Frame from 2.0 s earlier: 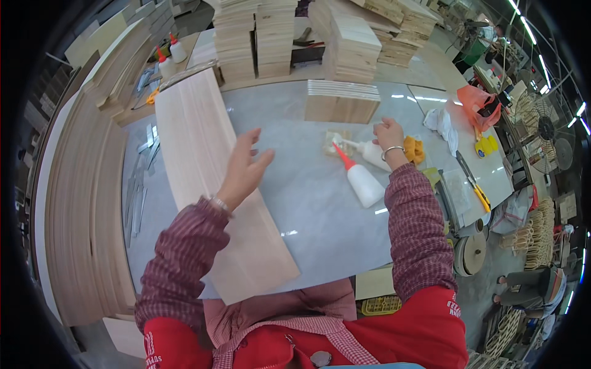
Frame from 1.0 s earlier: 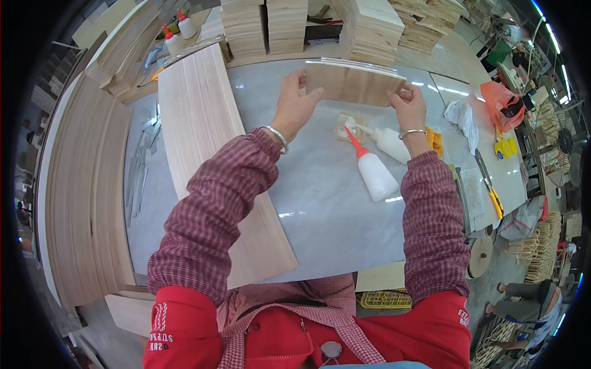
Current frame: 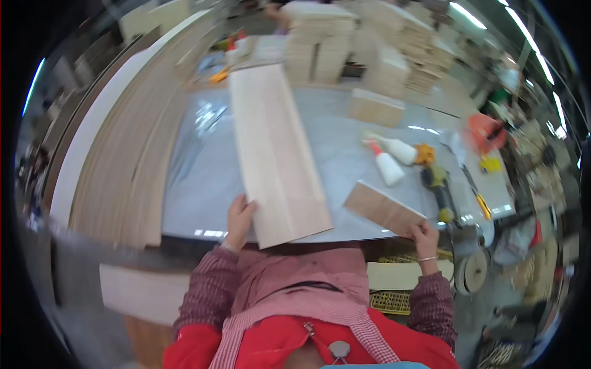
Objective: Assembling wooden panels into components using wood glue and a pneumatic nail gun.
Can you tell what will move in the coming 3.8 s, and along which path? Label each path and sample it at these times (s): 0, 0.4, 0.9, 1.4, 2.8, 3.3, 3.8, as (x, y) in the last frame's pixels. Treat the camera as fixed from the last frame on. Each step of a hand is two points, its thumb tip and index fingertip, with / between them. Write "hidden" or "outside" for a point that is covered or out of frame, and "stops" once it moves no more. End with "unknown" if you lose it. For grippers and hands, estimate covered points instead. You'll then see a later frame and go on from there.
long pale wooden panel: (277, 155) (275, 155) (274, 151) (282, 182) (290, 198) (292, 198) (295, 189)
short wooden panel: (384, 209) (388, 214) (335, 221) (296, 225) (296, 227) (302, 224) (306, 223)
left hand: (254, 208)/(251, 198) (250, 197)/(253, 190) (228, 161)/(232, 160) (233, 169)/(234, 168) (260, 237)/(253, 219) (261, 233)/(256, 217) (261, 230)/(258, 216)
right hand: (413, 227)/(412, 228) (419, 225)/(420, 226) (371, 220)/(371, 217) (335, 216)/(333, 213) (341, 214)/(337, 201) (344, 210)/(342, 197) (348, 209)/(349, 199)

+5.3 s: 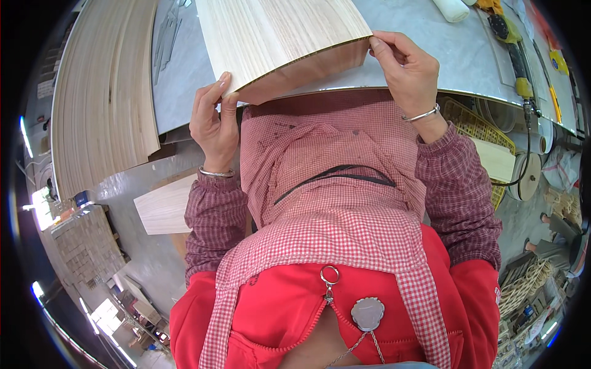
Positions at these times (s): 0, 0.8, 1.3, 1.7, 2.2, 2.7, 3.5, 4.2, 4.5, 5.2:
long pale wooden panel: (279, 28) (279, 28) (278, 29) (279, 30) (281, 29) (274, 35) (268, 34) (260, 8) outside (231, 15)
short wooden panel: (305, 71) (303, 72) (301, 73) (303, 73) (304, 72) (298, 76) (293, 74) (303, 56) (299, 52) (272, 70)
left hand: (239, 91)/(231, 76) (233, 94)/(226, 78) (233, 97)/(225, 83) (232, 98)/(226, 82) (234, 97)/(225, 80) (229, 100)/(221, 85) (231, 92)/(223, 74) (276, 56)/(287, 37) (268, 53)/(274, 33) (243, 77)/(245, 56)
right hand: (375, 44)/(374, 33) (372, 48)/(373, 35) (373, 51)/(372, 40) (373, 51)/(373, 41) (376, 51)/(374, 34) (364, 48)/(353, 32) (365, 44)/(351, 30) (363, 35)/(355, 18) (357, 39)/(355, 21) (333, 47)/(318, 29)

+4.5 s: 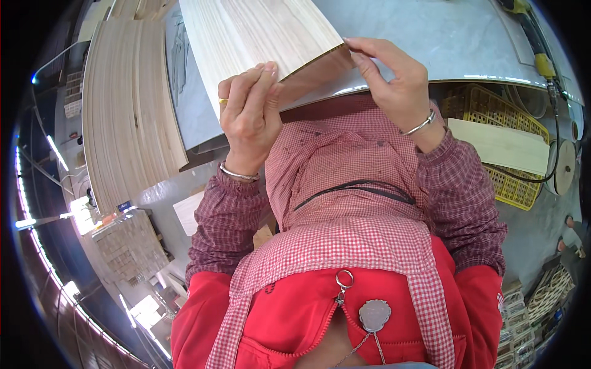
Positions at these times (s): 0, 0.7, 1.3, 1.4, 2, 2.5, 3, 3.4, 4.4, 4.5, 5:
long pale wooden panel: (257, 32) (238, 59) (234, 68) (235, 66) (245, 79) (251, 74) (255, 76) (254, 70) (265, 65) stops
short wooden panel: (305, 81) (283, 103) (276, 107) (277, 106) (281, 110) (284, 102) (288, 106) (291, 106) (303, 94) stops
yellow pneumatic nail gun: (528, 23) (528, 23) (528, 23) (528, 23) (528, 23) (528, 23) (528, 23) (528, 23) (459, 59) (438, 60) (436, 45)
left hand: (279, 84)/(279, 68) (261, 109)/(259, 94) (257, 110)/(255, 95) (258, 108)/(257, 94) (263, 110)/(263, 97) (266, 100)/(268, 87) (267, 105)/(270, 92) (268, 107)/(270, 95) (280, 91)/(281, 77) (283, 88)/(283, 75) (288, 87)/(283, 77)
right hand: (356, 58)/(350, 42) (332, 74)/(315, 62) (325, 73)/(309, 63) (326, 73)/(310, 61) (519, 45)/(529, 31) (331, 80)/(302, 54) (329, 81)/(307, 57) (483, 33)/(489, 12) (456, 120)/(465, 115) (441, 127)/(454, 120) (433, 132)/(446, 126)

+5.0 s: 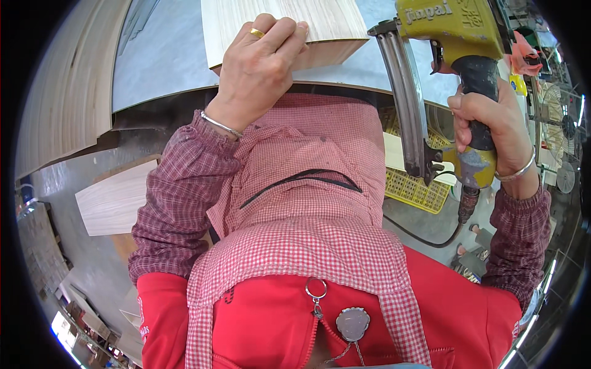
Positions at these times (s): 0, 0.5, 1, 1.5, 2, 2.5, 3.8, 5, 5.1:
long pale wooden panel: (291, 11) (290, 13) (284, 12) (301, 4) (289, 7) (287, 13) (303, 14) (304, 3) outside
short wooden panel: (316, 54) (316, 56) (318, 57) (336, 55) (331, 56) (285, 60) (308, 56) (317, 52) (321, 53)
yellow pneumatic nail gun: (459, 54) (462, 55) (449, 51) (444, 42) (432, 42) (435, 45) (446, 52) (425, 30) (428, 34)
left hand: (294, 42)/(303, 28) (298, 44)/(305, 32) (296, 43)/(305, 31) (317, 37)/(327, 24) (306, 43)/(318, 29) (239, 59)/(231, 40) (271, 53)/(262, 39) (287, 49)/(280, 33) (286, 49)/(277, 34)
right hand: (458, 101)/(460, 101) (463, 107)/(459, 100) (452, 103)/(440, 89) (453, 104)/(435, 85) (442, 106)/(436, 92) (442, 105)/(433, 90) (453, 104)/(448, 94) (438, 99)/(434, 84) (436, 101)/(432, 86)

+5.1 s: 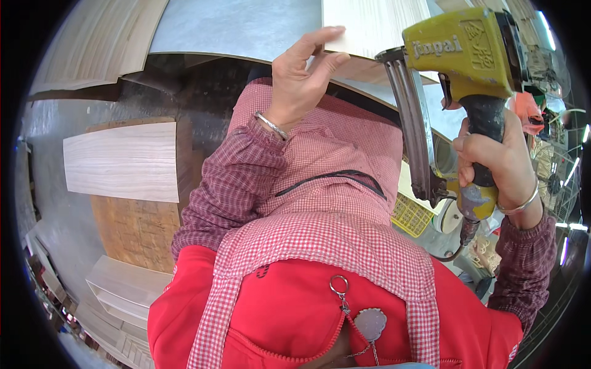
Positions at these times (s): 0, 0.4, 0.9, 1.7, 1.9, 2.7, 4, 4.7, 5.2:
long pale wooden panel: (374, 22) (376, 18) (378, 15) outside outside outside outside outside outside
short wooden panel: (369, 71) (368, 71) (368, 70) (363, 73) (361, 76) (345, 80) (310, 98) (322, 119) (319, 122)
yellow pneumatic nail gun: (464, 90) (469, 94) (470, 95) (457, 77) (453, 80) (486, 135) (479, 124) stops
white glue bottle with red nozzle: hidden hidden hidden hidden hidden (453, 71) (428, 65) outside outside
left hand: (347, 58)/(345, 43) (335, 54)/(330, 54) (330, 39)/(328, 42) (353, 32)/(345, 32) (352, 34)/(343, 34) (287, 1)/(280, 8) outside (310, 17)/outside unknown
right hand: (459, 142)/(457, 129) (464, 142)/(459, 127) (464, 145)/(462, 132) (455, 140)/(449, 124) (452, 141)/(446, 122) (472, 155)/(475, 146) (433, 76)/(442, 77) outside outside

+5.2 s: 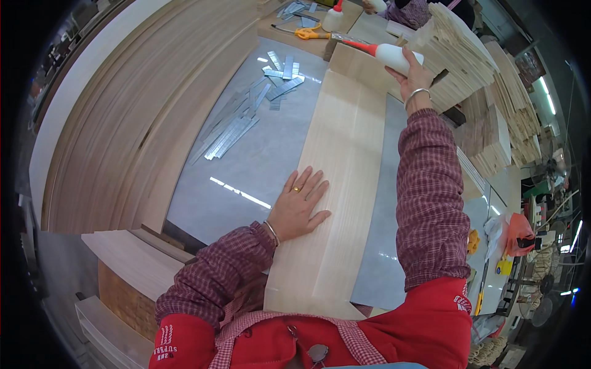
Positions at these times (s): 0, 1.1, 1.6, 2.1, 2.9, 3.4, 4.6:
long pale wooden panel: (340, 180) (340, 180) (340, 180) (340, 180) (333, 224) (337, 239) (345, 270)
short wooden panel: (312, 307) (312, 307) (312, 307) (312, 307) (331, 282) (344, 265) (338, 274)
white glue bottle with red nozzle: (392, 56) (396, 54) (419, 66) (438, 82) (449, 213) (400, 262) (436, 292)
right hand: (406, 48)/(408, 57) (404, 46)/(413, 56) (426, 59)/(435, 69) (446, 75)/(455, 85) (468, 227)/(458, 211) (413, 288)/(416, 258) (446, 304)/(457, 281)

